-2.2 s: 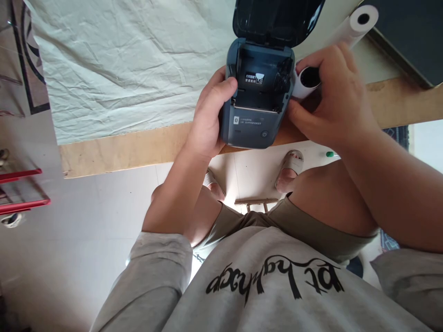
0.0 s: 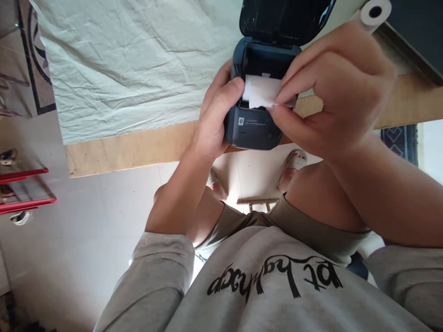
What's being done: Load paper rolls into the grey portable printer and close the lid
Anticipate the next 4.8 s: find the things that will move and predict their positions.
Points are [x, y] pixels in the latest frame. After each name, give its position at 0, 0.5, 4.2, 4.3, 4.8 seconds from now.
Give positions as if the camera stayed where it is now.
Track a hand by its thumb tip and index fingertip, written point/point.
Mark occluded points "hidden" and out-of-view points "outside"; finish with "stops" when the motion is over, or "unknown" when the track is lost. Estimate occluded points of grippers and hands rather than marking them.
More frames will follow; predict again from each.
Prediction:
thin paper roll with wide black core: [262, 92] [269, 99] [355, 54] [346, 63] [311, 74]
left hand: [245, 74]/[263, 67] [262, 115]/[259, 45] [240, 72]/[250, 80] [238, 70]/[250, 79] [240, 66]/[262, 69]

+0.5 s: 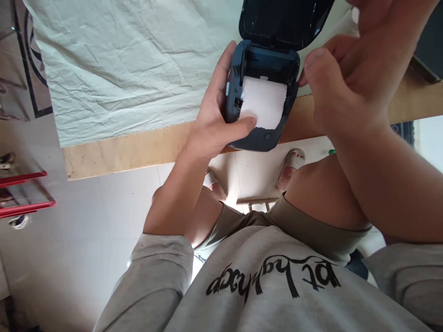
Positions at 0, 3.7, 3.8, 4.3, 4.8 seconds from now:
grey portable printer: [264, 88] [254, 87] stops
thin paper roll with wide black core: [263, 100] [347, 54] [339, 63] [306, 74] [306, 74]
left hand: [257, 115]/[252, 46] [234, 73]/[244, 81] [232, 71]/[244, 80] [233, 67]/[256, 70] [232, 66]/[256, 70]

